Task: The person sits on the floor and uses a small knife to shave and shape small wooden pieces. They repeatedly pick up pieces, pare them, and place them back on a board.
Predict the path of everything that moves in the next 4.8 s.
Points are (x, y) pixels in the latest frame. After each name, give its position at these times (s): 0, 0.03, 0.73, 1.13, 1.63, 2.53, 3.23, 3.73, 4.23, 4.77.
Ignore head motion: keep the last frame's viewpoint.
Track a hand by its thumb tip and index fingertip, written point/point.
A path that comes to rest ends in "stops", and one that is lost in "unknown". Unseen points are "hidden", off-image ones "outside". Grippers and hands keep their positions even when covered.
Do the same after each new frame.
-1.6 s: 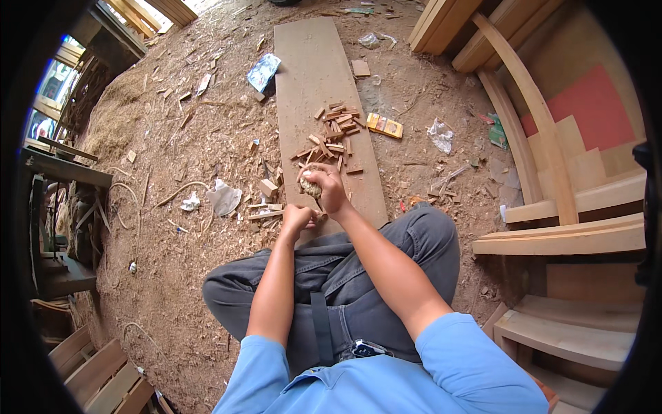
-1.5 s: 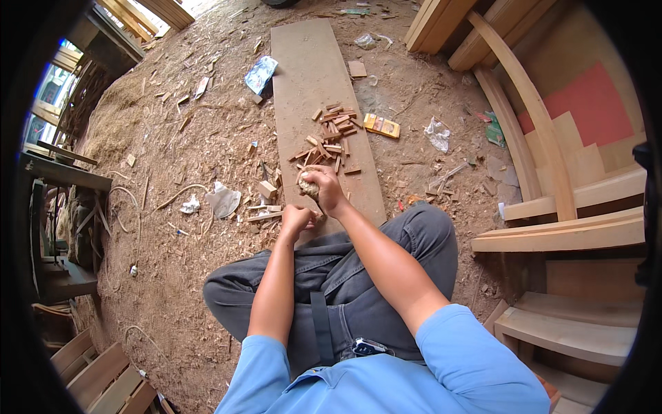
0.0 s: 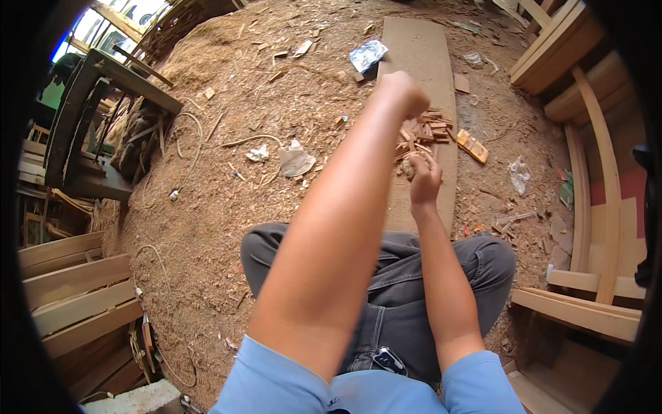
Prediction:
chisel-like knife with a worn wooden handle: (410, 169) (410, 169) (421, 183) (437, 199) (427, 186) (404, 179) (392, 185) (386, 193) (383, 192) (403, 182)
left hand: (413, 107)/(406, 109) (409, 112)/(402, 113) (360, 168)/(358, 160) (365, 166)/(363, 158) (367, 158)/(366, 154) (364, 160)/(368, 156) (360, 157)/(362, 157) (363, 158)/(364, 158) stops
right hand: (416, 155)/(410, 157) (416, 154)/(411, 155) (435, 159)/(432, 163) (444, 185)/(441, 192) (421, 197)/(424, 191) (394, 194)/(402, 148) (380, 188)/(387, 154) (375, 191)/(377, 162) (374, 190)/(378, 165) (401, 164)/(408, 142)

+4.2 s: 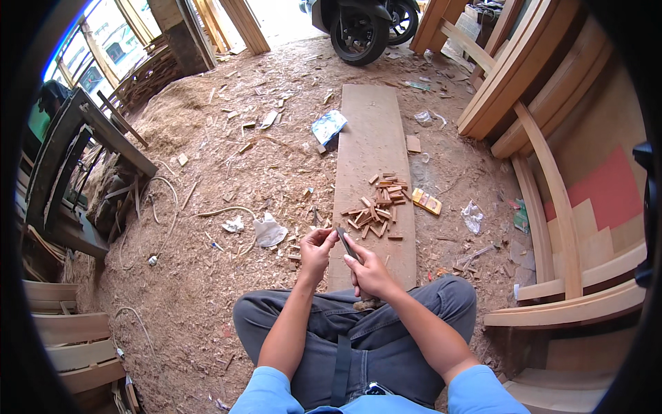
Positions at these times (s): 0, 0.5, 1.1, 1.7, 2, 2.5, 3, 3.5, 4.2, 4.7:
chisel-like knife with a worn wooden handle: (354, 260) (369, 249) (349, 259) (348, 259) (348, 260) (346, 259) (347, 258) (348, 259) (382, 235) (356, 254)
right hand: (346, 259)/(346, 237) (366, 234)/(371, 214) (340, 259)/(341, 234) (338, 259)/(339, 235) (339, 260)/(339, 236) (338, 258)/(339, 236) (339, 258)/(340, 236) (341, 257)/(341, 238) (376, 227)/(384, 210) (345, 251)/(348, 228)

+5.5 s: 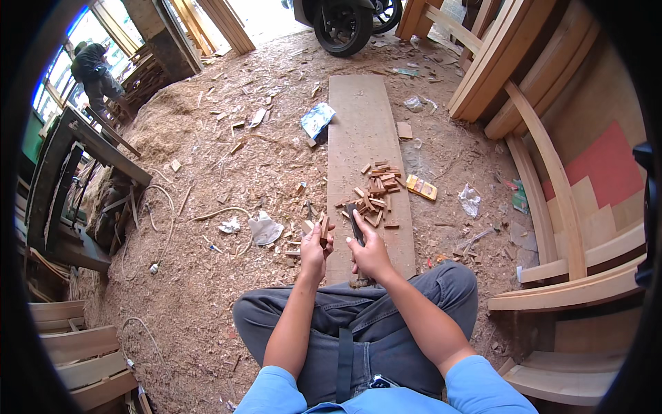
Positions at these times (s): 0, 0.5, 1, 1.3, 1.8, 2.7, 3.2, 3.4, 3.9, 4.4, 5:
chisel-like knife with a worn wooden handle: (359, 239) (358, 241) (352, 246) (348, 253) (379, 215) (382, 218) (345, 255) (345, 254) (342, 256) (342, 256) (352, 249)
small wooden peg: (324, 227) (330, 222) (327, 222) (326, 223) (352, 236) (347, 232) (326, 221) (325, 223) stops
left hand: (315, 224)/(332, 226) (325, 226)/(328, 223) (330, 228)/(328, 224) (326, 227)/(326, 223) (345, 238)/(344, 236) (340, 236)/(340, 233) (323, 229)/(322, 224) (324, 229)/(324, 225) (323, 231)/(323, 230) stops
right hand: (347, 240)/(354, 212) (345, 243)/(352, 214) (342, 250)/(344, 219) (338, 256)/(336, 226) (366, 222)/(374, 196) (370, 221)/(382, 199) (338, 257)/(335, 230) (337, 255)/(336, 230) (338, 258)/(333, 235) (338, 258)/(334, 234) (343, 247)/(343, 223)

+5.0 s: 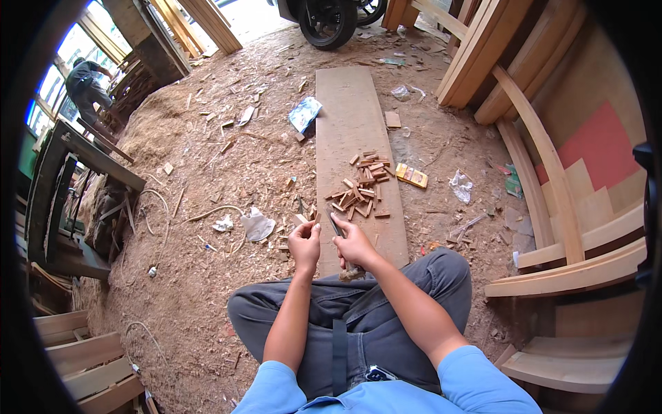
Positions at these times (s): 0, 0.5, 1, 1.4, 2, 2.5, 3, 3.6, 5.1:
chisel-like knife with a worn wooden handle: (342, 240) (342, 238) (336, 244) (357, 215) (338, 234) (343, 228) (356, 217) (363, 214) (351, 223)
small wooden peg: (317, 219) (316, 214) (317, 214) (309, 213) (309, 214) (314, 211) (339, 220) (340, 212) (325, 211)
left hand: (317, 224)/(317, 223) (314, 218)/(316, 217) (315, 222)/(314, 219) (307, 217)/(312, 218) (303, 217)/(312, 214) (314, 217)/(313, 213) (335, 226)/(336, 217) (341, 227)/(336, 215) (326, 221)/(325, 216)
right hand: (333, 239)/(333, 215) (334, 241)/(333, 215) (332, 246)/(328, 219) (351, 216)/(359, 190) (330, 239)/(330, 209) (335, 231)/(340, 200) (341, 218)/(362, 195) (345, 213)/(374, 186) (341, 219)/(353, 194)

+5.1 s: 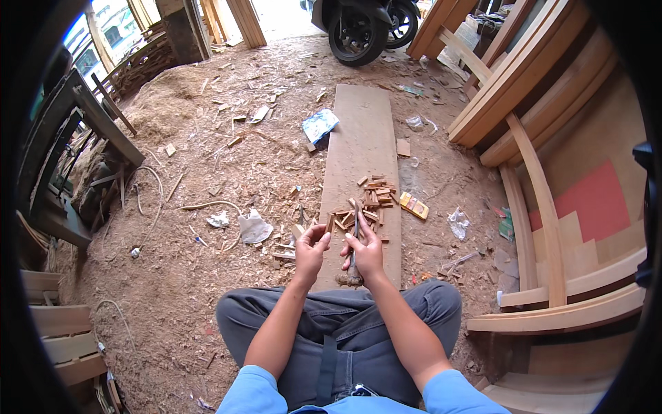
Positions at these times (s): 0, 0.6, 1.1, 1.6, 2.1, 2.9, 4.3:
chisel-like knife with a worn wooden handle: (355, 239) (337, 252) (336, 248) (348, 240) (336, 249) (350, 239) (334, 253)
small wooden peg: (330, 224) (314, 219) (318, 220) (334, 236) (313, 222) (333, 236) (313, 220)
left hand: (329, 233)/(329, 228) (316, 226)/(316, 218) (317, 225)/(317, 218) (331, 236)/(330, 228) (308, 224)/(313, 224) (325, 233)/(326, 233) (309, 223)/(311, 221)
right hand: (346, 234)/(360, 211) (328, 255)/(328, 225) (329, 252)/(329, 224) (344, 240)/(350, 212) (330, 254)/(328, 224) (350, 235)/(358, 207) (326, 257)/(325, 226)

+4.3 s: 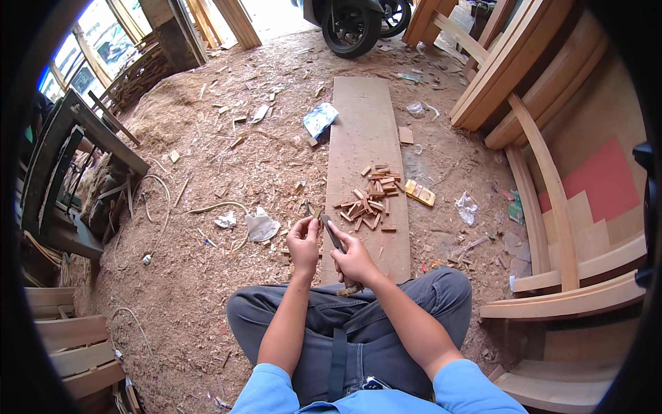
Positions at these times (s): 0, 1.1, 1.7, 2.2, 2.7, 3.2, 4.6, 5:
chisel-like knife with a worn wooden handle: (340, 249) (340, 249) (380, 224) (355, 238) (366, 230) (368, 230) (339, 245) (349, 240)
small wooden peg: (318, 217) (317, 220) (331, 223) (329, 217) (345, 228) (350, 226) (321, 218) (319, 217)
left hand: (314, 220)/(316, 219) (317, 221)/(319, 221) (327, 224)/(328, 225) (326, 220)/(332, 223) (341, 227)/(347, 230) (347, 230)/(350, 231) (319, 219)/(325, 223) (315, 221)/(324, 224)
right hand: (332, 253)/(330, 223) (332, 254)/(329, 224) (372, 222)/(385, 202) (343, 237)/(356, 210) (347, 231)/(371, 203) (350, 228)/(375, 203) (336, 250)/(331, 222) (346, 240)/(347, 211)

